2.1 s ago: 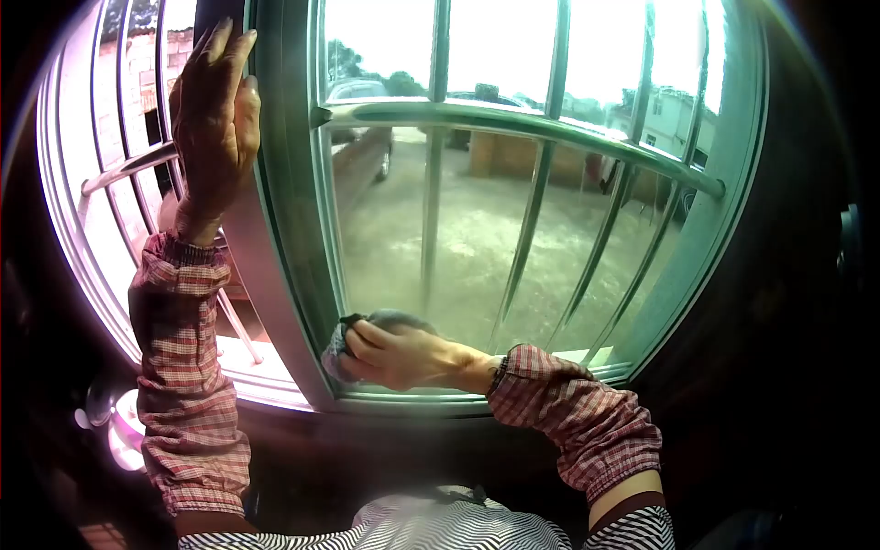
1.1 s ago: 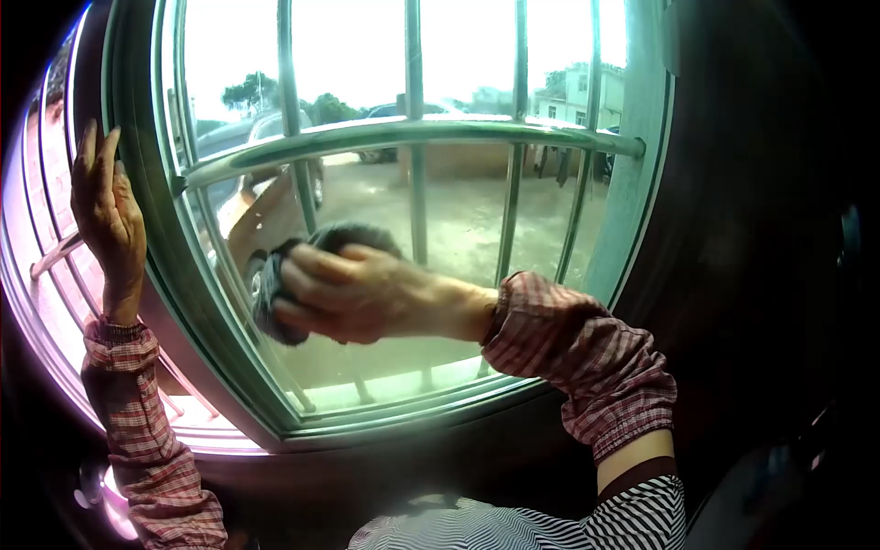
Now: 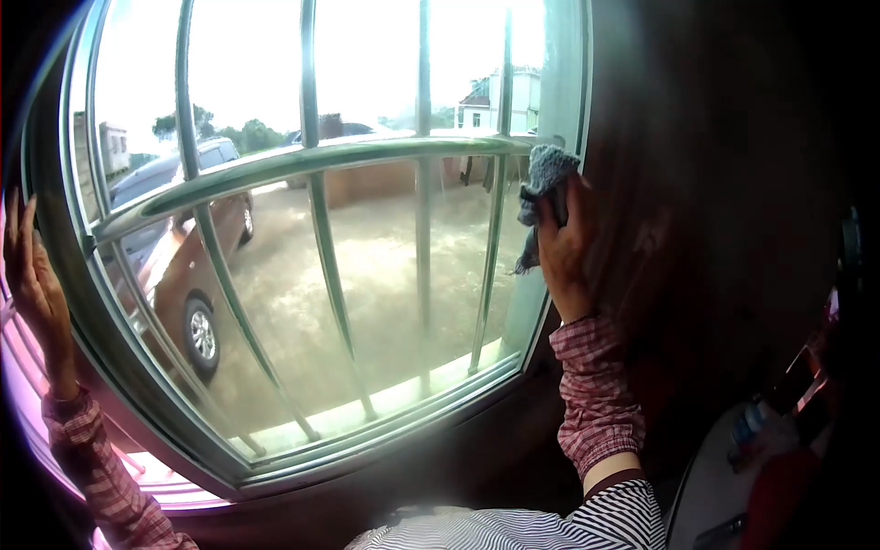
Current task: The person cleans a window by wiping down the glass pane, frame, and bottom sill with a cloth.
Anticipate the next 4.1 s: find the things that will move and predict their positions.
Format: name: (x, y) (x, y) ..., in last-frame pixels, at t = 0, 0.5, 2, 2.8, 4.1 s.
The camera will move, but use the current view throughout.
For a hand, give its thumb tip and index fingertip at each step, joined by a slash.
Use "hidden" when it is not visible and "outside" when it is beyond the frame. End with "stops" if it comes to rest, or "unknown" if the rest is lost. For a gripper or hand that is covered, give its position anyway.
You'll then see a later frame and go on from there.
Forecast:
blue-gray cleaning cloth: (545, 190) (436, 300) (564, 226) (337, 430) hidden
left hand: (24, 200)/(30, 180) (33, 239)/(33, 196) (32, 229)/(31, 188) (31, 230)/(33, 190) unknown
right hand: (538, 199)/(562, 168) (447, 301)/(446, 280) (567, 228)/(584, 206) (364, 438)/(347, 425) unknown

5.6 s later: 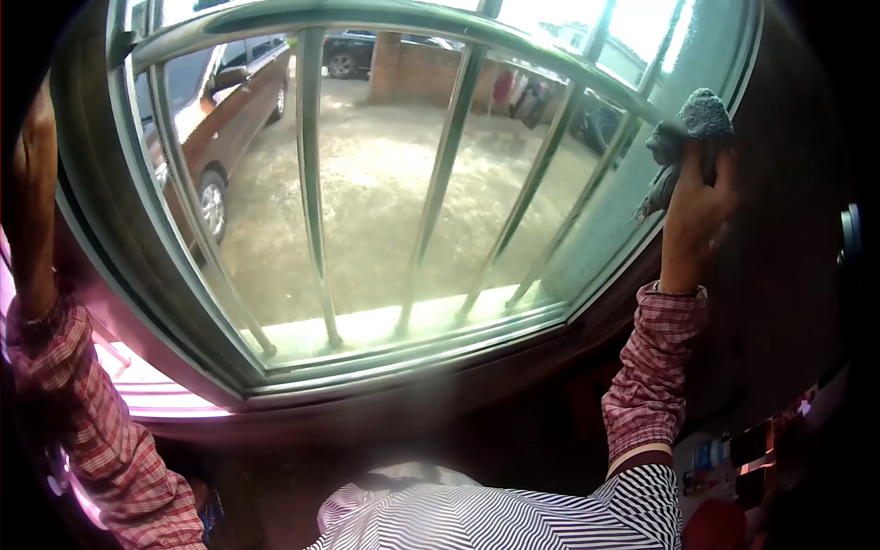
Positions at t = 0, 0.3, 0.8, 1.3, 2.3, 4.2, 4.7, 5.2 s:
blue-gray cleaning cloth: (690, 135) (426, 286) (577, 248) (689, 44) (454, 368) (417, 391) (376, 316) hidden
right hand: (686, 139)/(703, 126) (431, 299)/(424, 284) (580, 252)/(610, 219) (715, 48)/(714, 25) (476, 363)/(474, 348) (433, 384)/(437, 374) unknown

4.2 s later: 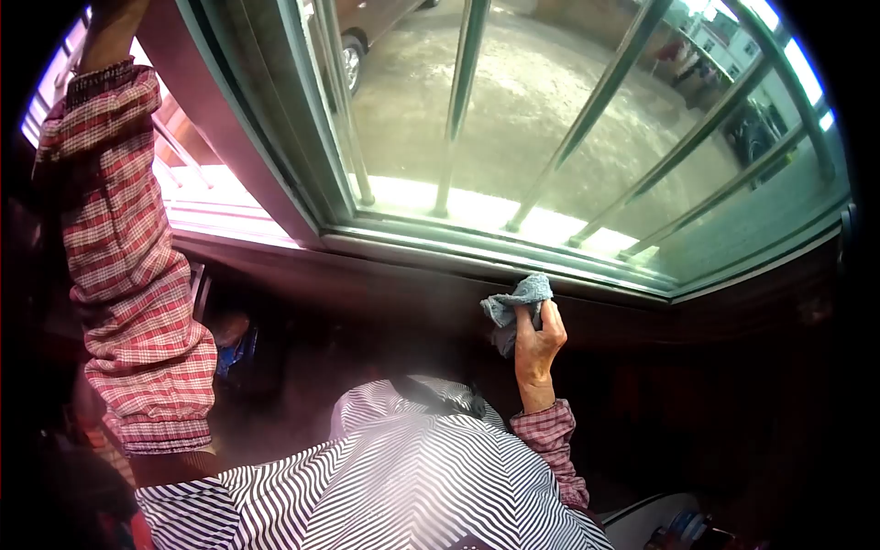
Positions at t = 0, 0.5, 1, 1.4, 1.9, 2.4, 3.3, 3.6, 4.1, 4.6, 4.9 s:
blue-gray cleaning cloth: (514, 304) (541, 189) hidden hidden (296, 198) (288, 0) hidden hidden (284, 107) (522, 129) hidden

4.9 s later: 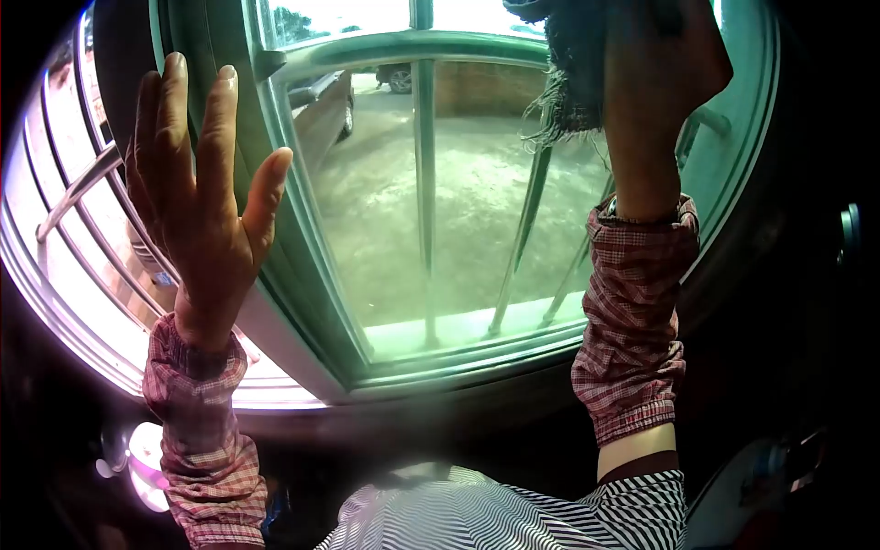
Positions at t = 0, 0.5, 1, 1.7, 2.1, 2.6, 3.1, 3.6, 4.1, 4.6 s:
blue-gray cleaning cloth: (575, 62) (310, 360) (499, 361) (493, 317) (472, 374) (692, 316) (647, 325) (575, 380) (580, 468) (560, 459)
sliding glass window pane: (495, 117) (495, 117) (495, 117) (495, 117) (495, 117) (495, 117) (495, 117) (495, 117) (498, 207) (343, 218)
left hand: (274, 140)/(231, 68) (232, 138)/(206, 71) (240, 135)/(226, 75) (239, 119)/(239, 71) (244, 139)/(219, 84) (244, 140)/(225, 82) (232, 92)/(197, 67) (213, 153)/(125, 114) (126, 190)/(85, 168) (67, 225)/(48, 213)
right hand: outside/(606, 3) (347, 377)/(322, 360) (509, 354)/(521, 329) (497, 335)/(517, 302) (488, 385)/(494, 362) (701, 304)/(709, 302) (648, 319)/(654, 317) (576, 385)/(581, 374) (585, 464)/(588, 460) (568, 453)/(572, 448)

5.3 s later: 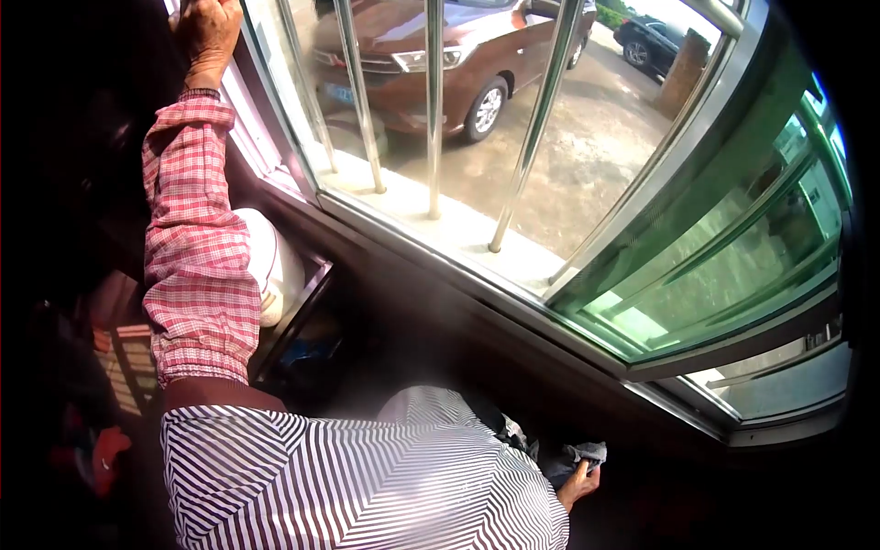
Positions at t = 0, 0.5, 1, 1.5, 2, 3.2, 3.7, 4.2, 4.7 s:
blue-gray cleaning cloth: (580, 458) (575, 461) (569, 459) (573, 456) (591, 450) (610, 441) (655, 416) (670, 440) (720, 432)
sliding glass window pane: (571, 96) (501, 103) (615, 132) stops
left hand: outside (218, 13)/(188, 5) (201, 3)/(170, 2) (309, 43)/(264, 20) (685, 347)/(706, 338) (693, 327)/(691, 327) (653, 435)/(663, 396) (663, 441)/(677, 428) (735, 405)/(737, 404)
right hand: (585, 459)/(589, 459) (580, 462)/(582, 461) (576, 459)/(579, 458) (581, 457)/(585, 458) (597, 451)/(598, 445) (620, 444)/(615, 435) (652, 429)/(659, 410) (671, 453)/(669, 438) (725, 444)/(726, 422)

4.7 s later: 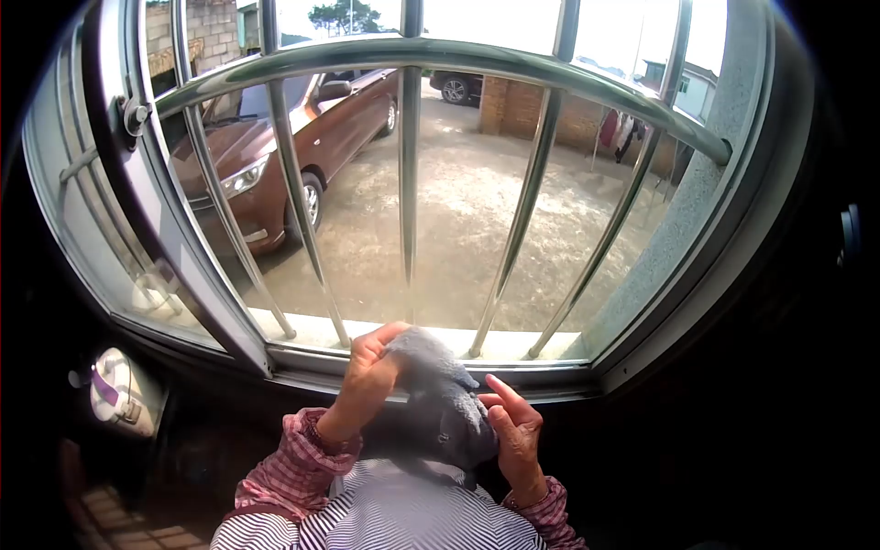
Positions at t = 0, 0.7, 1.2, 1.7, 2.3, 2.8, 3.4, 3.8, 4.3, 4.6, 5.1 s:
blue-gray cleaning cloth: (437, 396) (353, 278) outside hidden hidden (612, 34) outside (663, 190) outside (721, 141) (714, 193)
left hand: (413, 346)/(428, 343) (274, 246)/(293, 231) unknown
right hand: (490, 410)/(486, 378) (449, 255)/(441, 222) outside (624, 16)/outside (578, 67)/(603, 2) (609, 131)/(619, 90) (592, 153)/(610, 104) (593, 347)/(604, 324) (722, 260)/(732, 239) (705, 276)/(714, 260) (629, 371)/(638, 355)

